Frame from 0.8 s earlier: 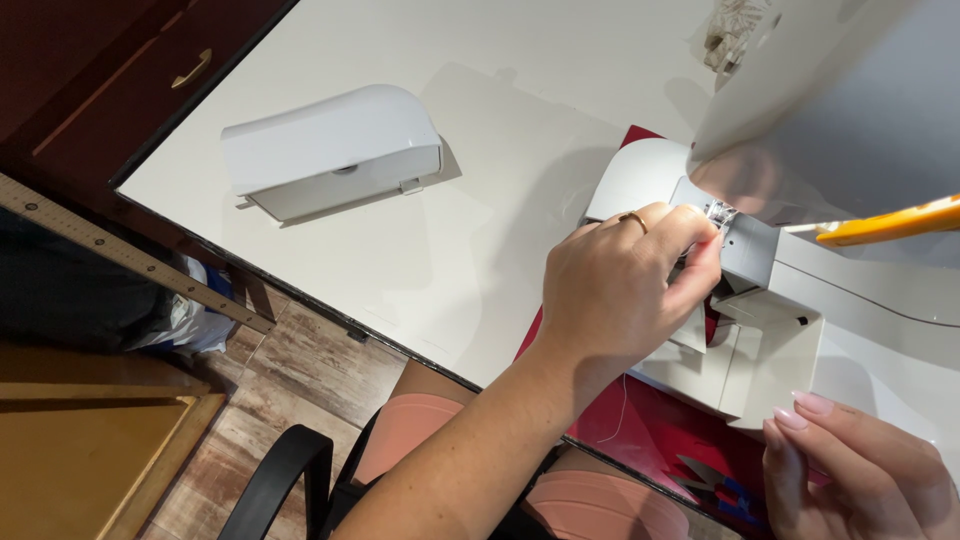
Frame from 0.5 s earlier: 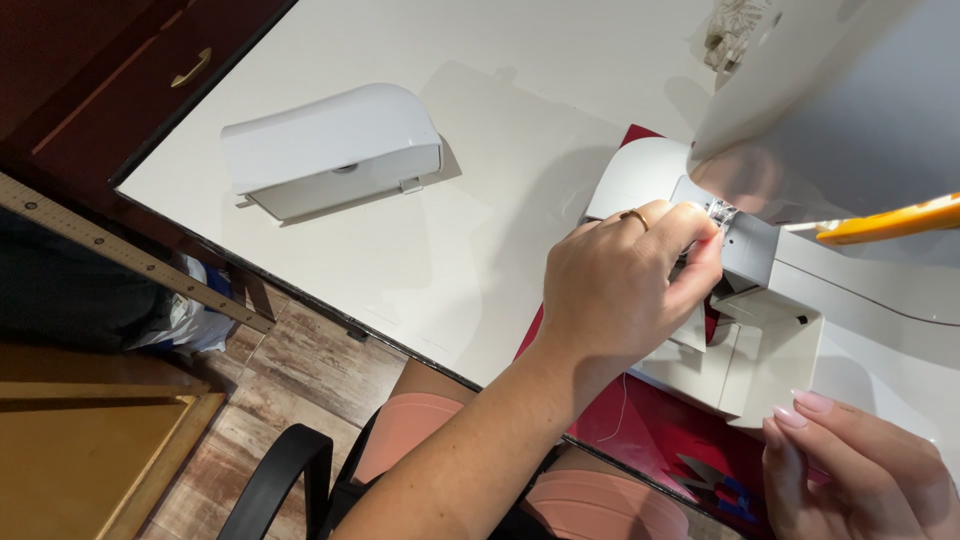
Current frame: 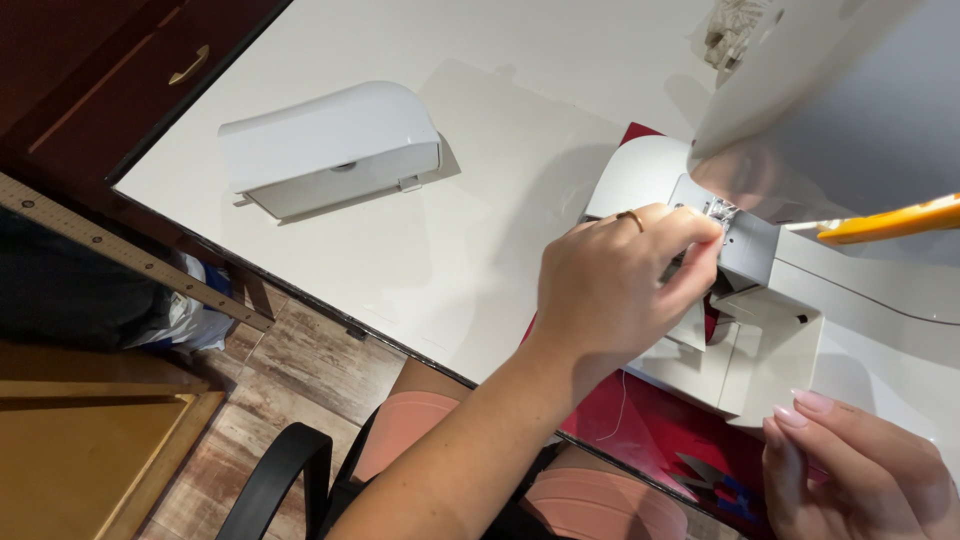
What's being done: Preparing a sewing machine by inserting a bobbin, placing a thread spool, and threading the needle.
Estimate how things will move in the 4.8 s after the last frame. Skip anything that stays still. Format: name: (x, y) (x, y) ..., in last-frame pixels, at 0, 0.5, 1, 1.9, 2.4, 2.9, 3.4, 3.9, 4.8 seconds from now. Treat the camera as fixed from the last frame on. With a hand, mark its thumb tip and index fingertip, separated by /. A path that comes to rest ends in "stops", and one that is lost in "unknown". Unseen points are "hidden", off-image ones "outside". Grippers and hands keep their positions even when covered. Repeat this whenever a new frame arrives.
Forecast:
white sewing thread: (723, 231) (731, 306) (734, 318) (726, 225) (724, 227) (725, 226) (724, 226) (724, 225) (726, 218)
left hand: (702, 240)/(701, 252) (741, 366)/(744, 365) (739, 358)/(743, 359) (699, 229)/(697, 237) (697, 229)/(696, 245) (704, 239)/(704, 239) (705, 240)/(703, 240) (702, 235)/(695, 247) (703, 231)/(706, 232)
right hand: (768, 415)/(786, 420) (740, 398)/(772, 353) (769, 371)/(764, 365) (783, 347)/(792, 359) (779, 343)/(782, 349) (771, 346)/(782, 349) stops

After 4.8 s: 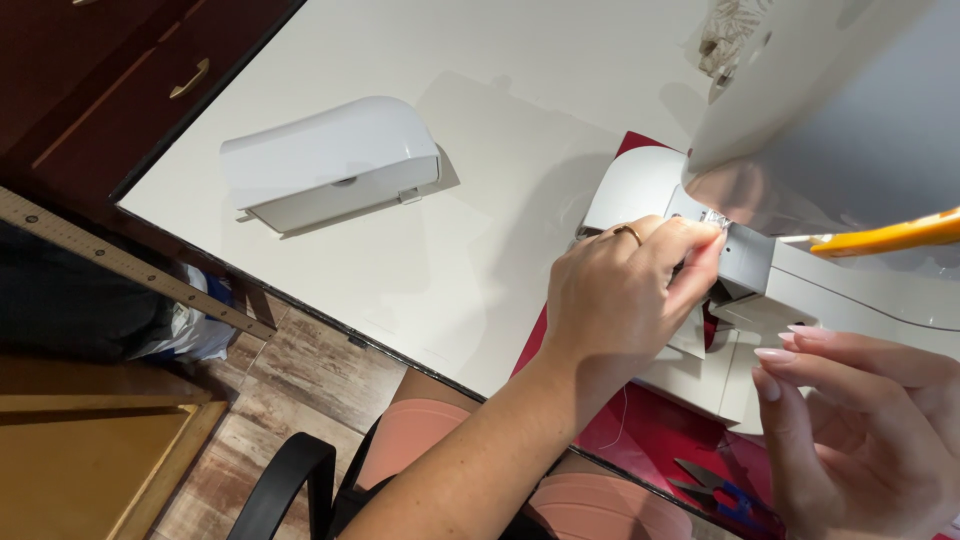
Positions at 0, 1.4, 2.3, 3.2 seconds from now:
white sewing thread: (723, 229) (706, 249) (774, 316) (748, 330)
left hand: (700, 242)/(703, 244) (686, 273)/(698, 241) (648, 259)/(666, 243) (730, 393)/(740, 398)
right hand: (762, 358)/(779, 357) (706, 248)/(764, 272) (806, 364)/(796, 371) (791, 497)/(778, 489)

